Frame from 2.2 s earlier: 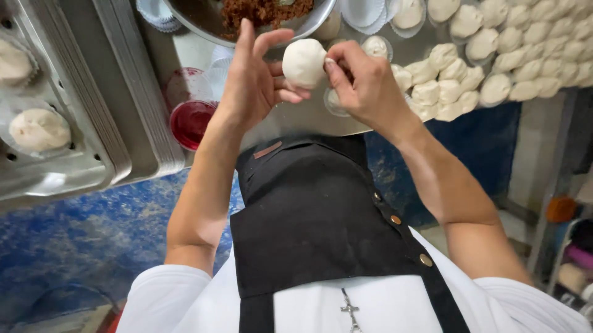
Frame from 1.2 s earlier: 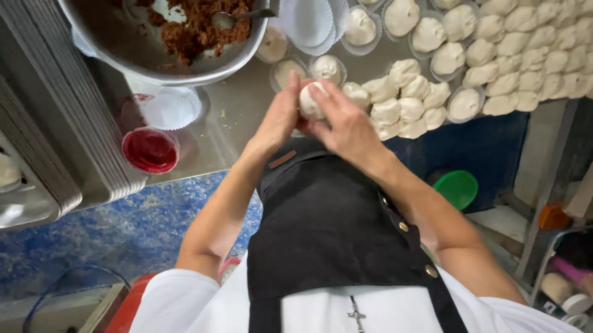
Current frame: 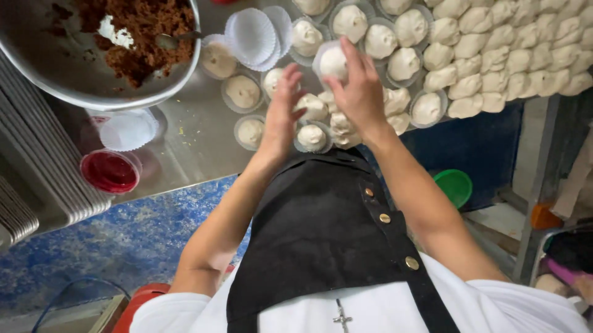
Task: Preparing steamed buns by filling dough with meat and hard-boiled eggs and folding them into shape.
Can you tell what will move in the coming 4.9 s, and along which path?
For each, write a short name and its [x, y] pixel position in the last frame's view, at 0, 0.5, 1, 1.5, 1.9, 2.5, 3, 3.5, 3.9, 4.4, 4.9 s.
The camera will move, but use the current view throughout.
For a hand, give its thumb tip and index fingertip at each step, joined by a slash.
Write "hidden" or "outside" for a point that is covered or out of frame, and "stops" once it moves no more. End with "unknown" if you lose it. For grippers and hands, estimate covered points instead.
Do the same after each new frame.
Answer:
white bun dough: [358, 79] [358, 79] [365, 85] [401, 83] [313, 117] [199, 156] [90, 167] [146, 120] [143, 104] [114, 59] [52, 51]
metal spoon: [178, 39] [178, 39] [178, 39] [178, 39] [178, 39] [178, 39] [188, 22] [190, 45] [191, 60] [190, 44] [150, 29]
white paper liner: [326, 57] [338, 61] stops
left hand: [284, 85]/[295, 67] [431, 265]/[448, 226] [439, 269]/[452, 238] [299, 84]/[325, 79] [266, 48]/[319, 18] [147, 78]/[203, 36] [128, 178]/[137, 166] [171, 125]/[185, 112] [163, 105]/[178, 91] [95, 53]/[129, 35] [57, 41]/[70, 21]
right hand: [324, 80]/[340, 41] [400, 83]/[402, 72] [359, 91]/[369, 74] [408, 81]/[421, 70] [338, 96]/[330, 54] [197, 164]/[186, 108] [153, 29]/[150, 17] [167, 34]/[147, 8] [174, 63]/[165, 59] [181, 65]/[153, 45] [144, 78]/[113, 44]

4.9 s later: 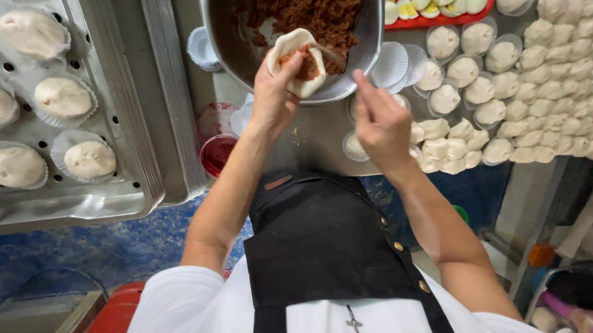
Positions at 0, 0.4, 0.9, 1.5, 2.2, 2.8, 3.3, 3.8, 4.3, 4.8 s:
white bun dough: [296, 63] [289, 72] [298, 63] [313, 75] [292, 132] [294, 132] [295, 132] [306, 137] [308, 110] [329, 116]
metal spoon: [332, 56] [337, 54] [327, 84] stops
hard-boiled egg piece: hidden hidden hidden hidden [322, 122] [318, 124] [311, 132] [308, 139] [305, 117] [328, 129]
left hand: [294, 55]/[295, 41] [292, 65]/[288, 49] [301, 56]/[297, 42] [303, 68]/[311, 54] [296, 125]/[298, 120] [298, 127]/[299, 121] [288, 125]/[297, 116] [312, 139]/[315, 120] [310, 123]/[302, 91] [338, 136]/[324, 105]
right hand: [360, 97]/[358, 71] [350, 91]/[345, 69] outside outside [315, 129]/[322, 115] [319, 124]/[321, 114] [321, 128]/[320, 117] [328, 149]/[324, 139] [348, 130]/[352, 122] [357, 130]/[359, 121]

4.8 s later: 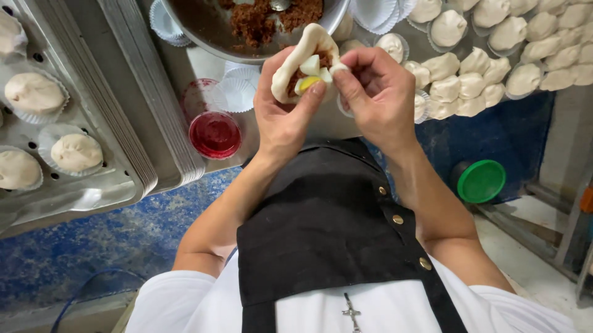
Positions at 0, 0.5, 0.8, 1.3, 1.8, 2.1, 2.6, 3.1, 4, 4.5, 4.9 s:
white bun dough: [306, 65] [307, 80] [309, 85] [304, 81] [312, 72] [312, 67] [296, 88] [305, 82] [309, 66] [320, 81] [351, 92]
left hand: [320, 87]/[299, 54] [314, 94]/[304, 55] [317, 90]/[316, 56] [304, 88]/[286, 24] [307, 79]/[308, 35] [287, 67]/[300, 37] [266, 117]/[295, 59] [261, 73]/[307, 48] [271, 56]/[304, 39] [298, 65]/[324, 54] [337, 72]/[347, 63]
right hand: [339, 75]/[341, 65] [330, 83]/[339, 73] [325, 90]/[327, 80] [327, 86]/[326, 70] [313, 87]/[322, 67] [314, 80]/[326, 57] [318, 88]/[316, 78] [329, 90]/[332, 77] [327, 79]/[339, 46] [333, 86]/[342, 73] [344, 113]/[360, 66]

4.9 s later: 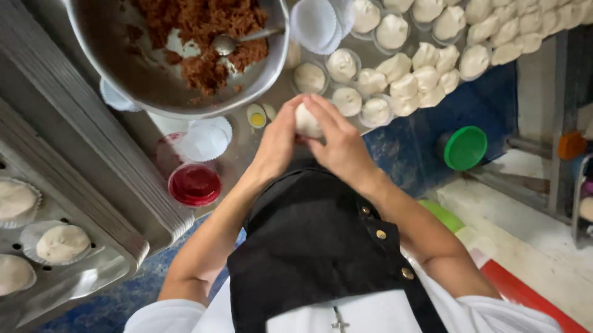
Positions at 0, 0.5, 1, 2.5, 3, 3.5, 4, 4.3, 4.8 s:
white bun dough: [309, 120] [304, 45] [348, 83] hidden [365, 54] stops
white bun dough: [448, 58] [448, 58] [448, 58] [312, 137] [225, 166] [256, 157] [267, 146] [262, 113] [275, 100]
metal spoon: [239, 40] [239, 40] [239, 40] [239, 40] [239, 40] [239, 40] [229, 38] [235, 27] [225, 84]
white paper liner: [313, 24] [309, 36] [356, 73] hidden [362, 63] stops
left hand: [287, 109]/[299, 93] [298, 102]/[299, 93] [277, 69]/[288, 54] [264, 91]/[308, 61] [138, 135]/[189, 64] [235, 216]/[248, 186] [224, 170]/[240, 159] [225, 131]/[235, 120] [243, 110]/[250, 100]
right hand: [303, 145]/[306, 101] [313, 66]/[303, 38] [344, 99]/[365, 62] [343, 118]/[339, 102] [151, 207]/[127, 108] [220, 192]/[227, 180] [253, 38]/[260, 33] [265, 37]/[264, 33] [246, 79]/[241, 76]

